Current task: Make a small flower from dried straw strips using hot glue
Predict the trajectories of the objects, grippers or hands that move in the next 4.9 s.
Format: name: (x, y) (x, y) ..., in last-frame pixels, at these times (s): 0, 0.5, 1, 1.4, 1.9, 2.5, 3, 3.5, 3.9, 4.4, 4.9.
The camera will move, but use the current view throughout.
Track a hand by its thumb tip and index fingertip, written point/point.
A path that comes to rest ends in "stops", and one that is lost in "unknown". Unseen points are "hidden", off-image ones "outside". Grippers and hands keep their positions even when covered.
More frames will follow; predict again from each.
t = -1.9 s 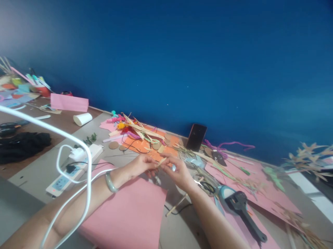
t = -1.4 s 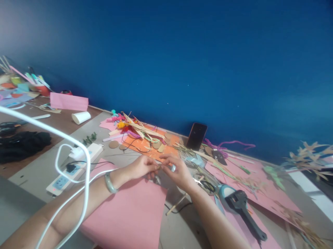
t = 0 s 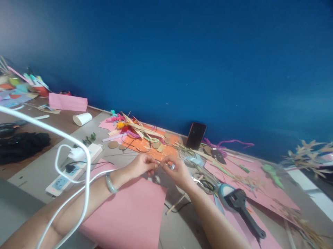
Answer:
small straw flower piece: (159, 163) (159, 163) (163, 161) (163, 162) (165, 161) stops
right hand: (162, 163)/(161, 166) (161, 162)/(162, 165) (165, 159)/(166, 164) (164, 159)/(165, 165) (168, 155)/(169, 162) (166, 156)/(168, 161) (167, 156)/(167, 161) (166, 157)/(167, 161) (165, 159)/(166, 162) stops

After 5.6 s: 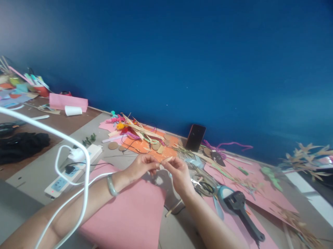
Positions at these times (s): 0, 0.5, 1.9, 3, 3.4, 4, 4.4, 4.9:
small straw flower piece: (164, 160) (163, 161) (161, 161) (163, 161) (163, 159) (164, 160) (163, 163) (160, 155)
right hand: (162, 161)/(166, 165) (165, 158)/(165, 167) (164, 159)/(163, 167) (162, 161)/(163, 164) (173, 154)/(169, 164) (166, 158)/(167, 167) (164, 159)/(166, 170) (249, 121)/(230, 129)

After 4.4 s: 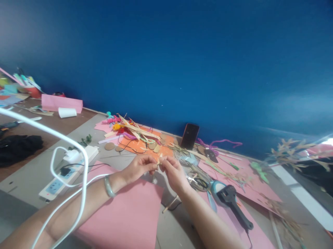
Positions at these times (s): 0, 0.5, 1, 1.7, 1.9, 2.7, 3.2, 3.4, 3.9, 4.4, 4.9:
small straw flower piece: (159, 160) (156, 153) (157, 154) (162, 162) (164, 164) (165, 168) stops
black hot glue gun: (232, 203) (232, 203) (230, 200) (211, 189) (190, 180) (187, 182) stops
left hand: (158, 165)/(156, 167) (155, 159)/(152, 161) (154, 160)/(152, 161) (159, 167)/(155, 169) (159, 170)/(156, 170) (160, 175)/(159, 176) stops
right hand: (161, 157)/(162, 167) (235, 118)/(219, 127) (237, 207)/(239, 204) (208, 197)/(206, 207) (187, 188)/(189, 205) (185, 189)/(190, 208) (185, 190)/(190, 208) (184, 189)/(189, 206) stops

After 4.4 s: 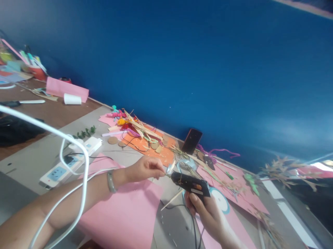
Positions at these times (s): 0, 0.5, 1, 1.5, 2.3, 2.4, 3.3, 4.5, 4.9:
small straw flower piece: (170, 168) (169, 168) (170, 169) (169, 169) (170, 169) (169, 169) (168, 169) (163, 156) (167, 159)
black hot glue gun: (191, 185) (190, 184) (189, 184) (190, 185) (190, 185) (190, 185) (189, 185) (213, 189) (217, 192)
left hand: (165, 174)/(163, 175) (165, 175)/(163, 176) (166, 175)/(164, 176) (166, 175)/(164, 176) (166, 174)/(164, 175) (166, 174)/(164, 176) (166, 174)/(163, 176) (162, 159)/(160, 162) (164, 164)/(161, 167)
right hand: (190, 191)/(190, 207) (188, 191)/(189, 208) (187, 193)/(190, 208) (187, 192)/(190, 207) (187, 193)/(190, 209) (187, 193)/(189, 208) (186, 192)/(188, 207) (215, 195)/(218, 189) (180, 180)/(177, 177)

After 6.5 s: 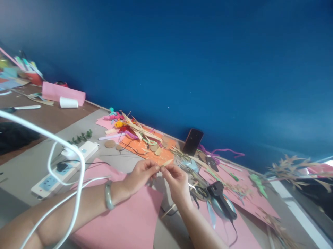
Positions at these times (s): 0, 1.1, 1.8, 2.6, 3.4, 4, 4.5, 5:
small straw flower piece: (165, 164) (166, 166) (167, 166) (165, 165) (165, 165) (156, 147) (148, 146) (146, 147)
left hand: (161, 166)/(158, 172) (159, 170)/(160, 170) (162, 170)/(159, 172) (161, 169)/(157, 171) (160, 169)/(158, 173) (152, 153)/(151, 157) (145, 152)/(143, 155) (143, 153)/(141, 154)
right hand: (162, 167)/(162, 170) (162, 167)/(163, 172) (163, 168)/(163, 173) (162, 170)/(161, 171) (162, 168)/(162, 171) (162, 169)/(160, 167) (156, 177)/(152, 181) (139, 174)/(137, 180)

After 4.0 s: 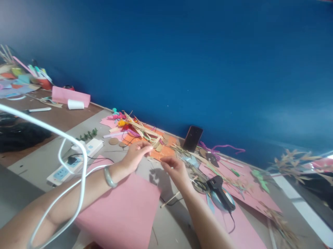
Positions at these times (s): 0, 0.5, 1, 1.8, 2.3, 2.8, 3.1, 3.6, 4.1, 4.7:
small straw flower piece: (156, 142) (149, 141) (147, 142) (150, 148) (154, 150) stops
left hand: (153, 147)/(151, 150) (146, 147)/(144, 149) (144, 148)/(143, 149) (148, 152)/(147, 155) (151, 156)/(150, 158) (153, 157)/(151, 161) (153, 157)/(151, 159) (151, 158)/(151, 160) stops
right hand: (162, 163)/(160, 161) (157, 171)/(154, 175) (142, 169)/(139, 174) (152, 164)/(153, 166) (151, 160)/(154, 163) (153, 160)/(154, 163) (157, 158)/(158, 162) (150, 163)/(151, 166) stops

